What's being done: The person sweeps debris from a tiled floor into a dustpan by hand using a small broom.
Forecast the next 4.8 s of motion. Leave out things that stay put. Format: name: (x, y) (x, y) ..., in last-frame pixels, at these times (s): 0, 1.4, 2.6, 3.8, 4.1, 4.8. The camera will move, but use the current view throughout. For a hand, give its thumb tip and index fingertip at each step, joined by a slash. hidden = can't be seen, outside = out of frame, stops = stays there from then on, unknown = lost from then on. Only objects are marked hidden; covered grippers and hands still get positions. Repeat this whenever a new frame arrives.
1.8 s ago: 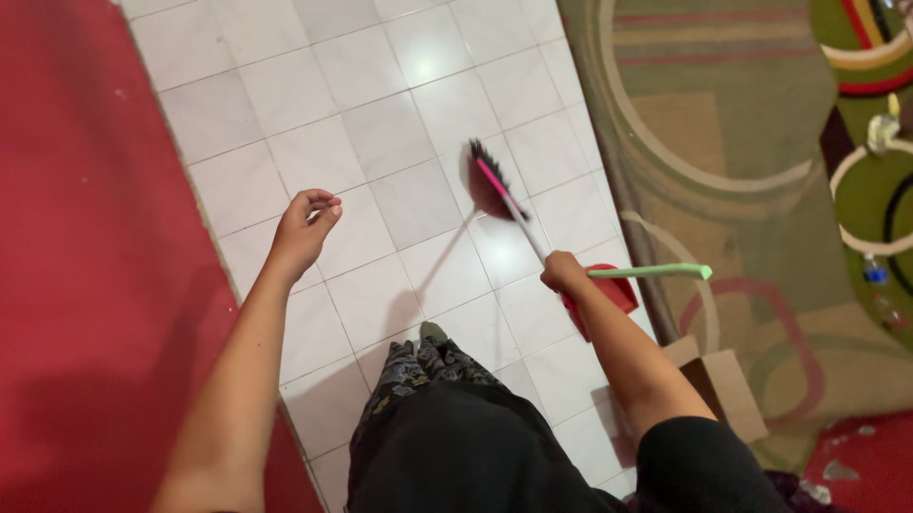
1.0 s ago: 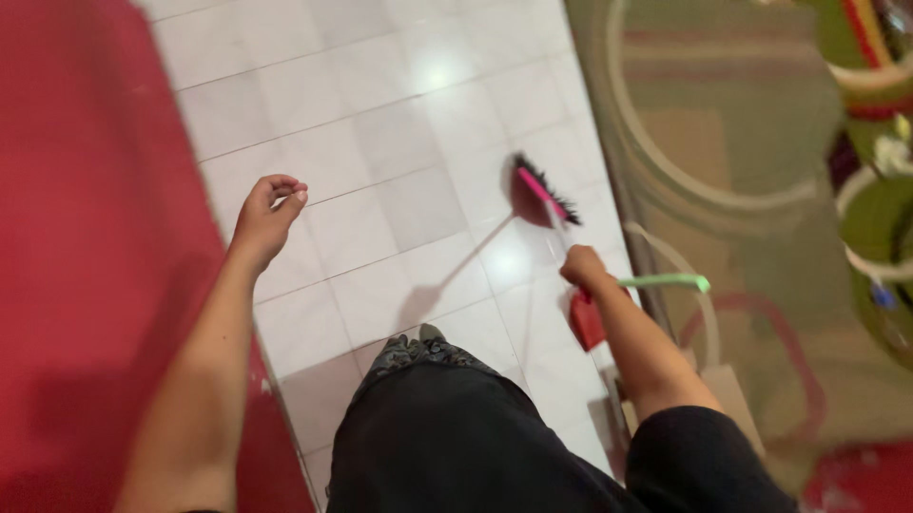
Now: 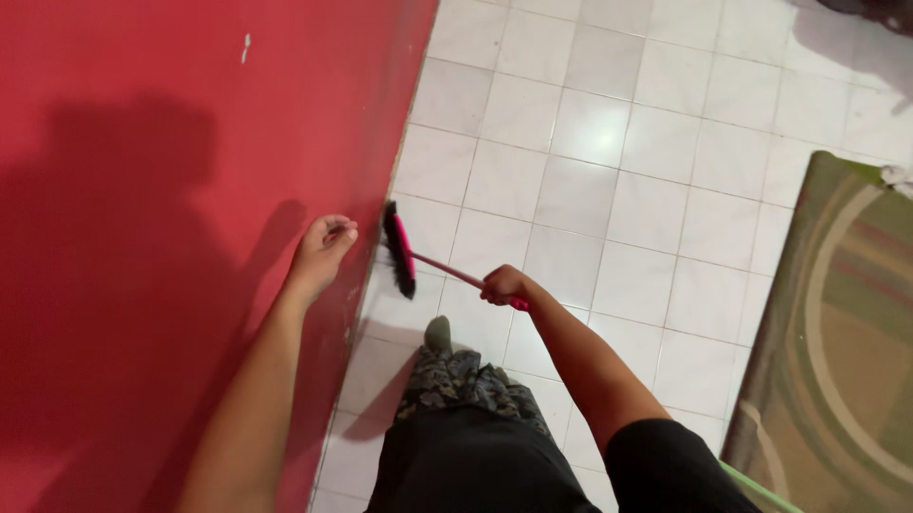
small pink broom with black bristles: (437, 265) (480, 235) (670, 344) (703, 401) (654, 392) (554, 267)
left hand: (351, 232)/(347, 222) (348, 155)/(345, 144) (556, 213)/(552, 203) (661, 309)/(655, 294) (604, 288)/(598, 275) (466, 215)/(460, 204)
right hand: (481, 294)/(484, 295) (526, 269)/(527, 277) (644, 402)/(643, 408) (699, 485)/(693, 483) (670, 456)/(665, 453) (607, 335)/(599, 325)

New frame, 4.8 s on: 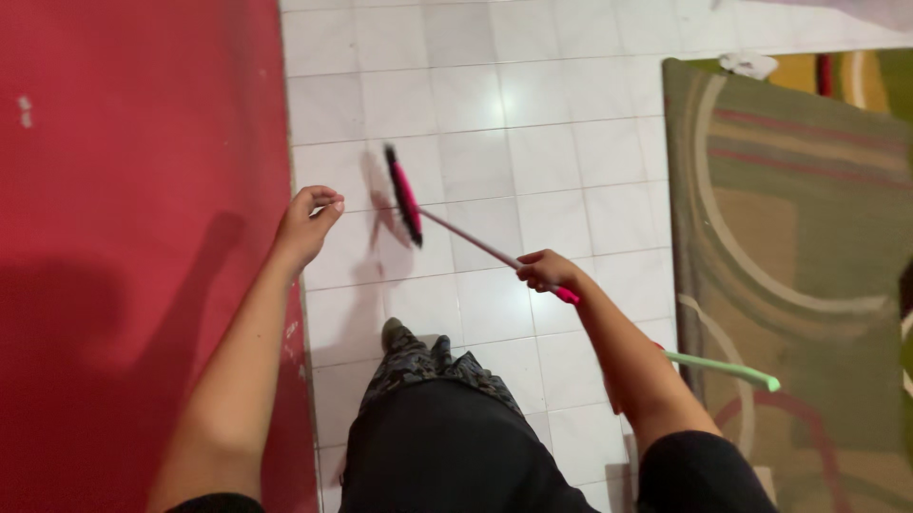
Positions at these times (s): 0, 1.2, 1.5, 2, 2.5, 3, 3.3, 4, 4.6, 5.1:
small pink broom with black bristles: (455, 231) (352, 176) (343, 182) (483, 131) (410, 124) (416, 159) (531, 120) (570, 171) (542, 101) (345, 114)
left hand: (340, 206)/(333, 198) (203, 134)/(199, 126) (208, 152)/(202, 146) (266, 139)/(261, 139) (280, 142)/(273, 139) (298, 158)/(292, 156) (335, 118)/(330, 116) (443, 65)/(436, 63) (335, 84)/(328, 80) (237, 84)/(234, 84)
right hand: (521, 275)/(515, 270) (421, 189)/(420, 194) (407, 181)/(410, 186) (523, 143)/(527, 149) (467, 142)/(465, 146) (468, 164)/(465, 173) (570, 148)/(574, 152) (609, 204)/(605, 207) (569, 133)/(570, 140) (406, 123)/(404, 125)

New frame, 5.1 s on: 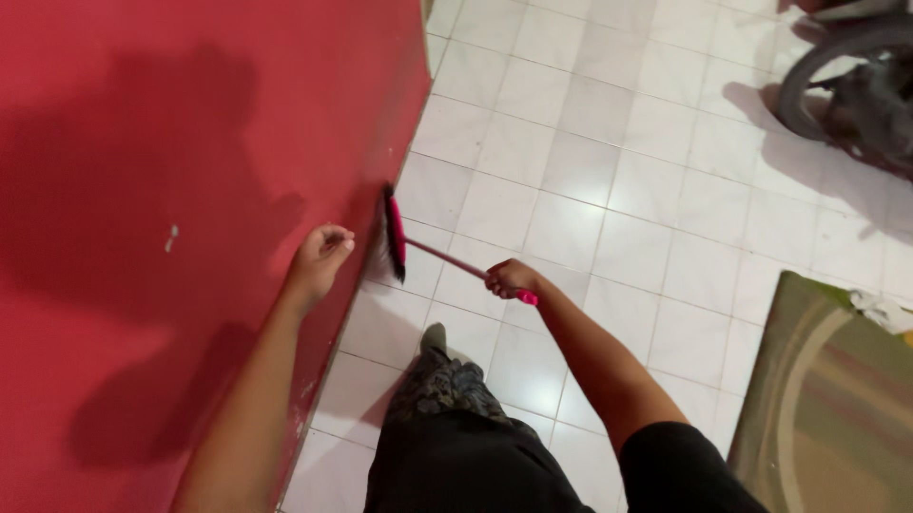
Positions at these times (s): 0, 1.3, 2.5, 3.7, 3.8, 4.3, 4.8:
small pink broom with black bristles: (438, 254) (497, 215) (600, 225) (644, 176) (664, 182) (608, 169) (664, 160)
left hand: (348, 240)/(347, 233) (419, 146)/(418, 141) (432, 96)/(432, 89) (491, 53)/(487, 50) (509, 47)/(505, 45) (528, 50)/(523, 48) (477, 48)/(472, 45)
right hand: (490, 284)/(488, 284) (538, 260)/(536, 252) (621, 274)/(620, 274) (654, 207)/(655, 211) (661, 214)/(661, 220) (649, 217)/(642, 217) (659, 198)/(657, 206)

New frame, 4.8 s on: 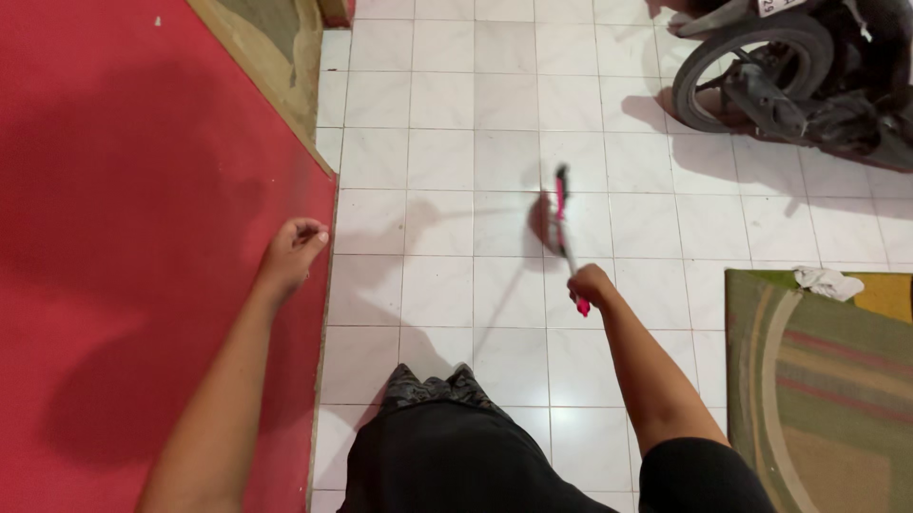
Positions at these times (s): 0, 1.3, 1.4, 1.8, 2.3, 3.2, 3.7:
small pink broom with black bristles: (566, 245) (393, 210) (369, 208) (448, 187) (556, 214) (623, 303) (617, 396)
left hand: (324, 235)/(320, 229) (308, 157)/(307, 152) (300, 149)/(300, 144) (294, 126)/(294, 122) (387, 87)/(389, 83) (493, 167)/(494, 161) (563, 265)/(564, 256)
right hand: (573, 286)/(573, 294) (450, 237)/(450, 235) (424, 229)/(423, 230) (486, 217)/(486, 222) (559, 261)/(560, 268) (612, 367)/(624, 360) (594, 462)/(594, 455)

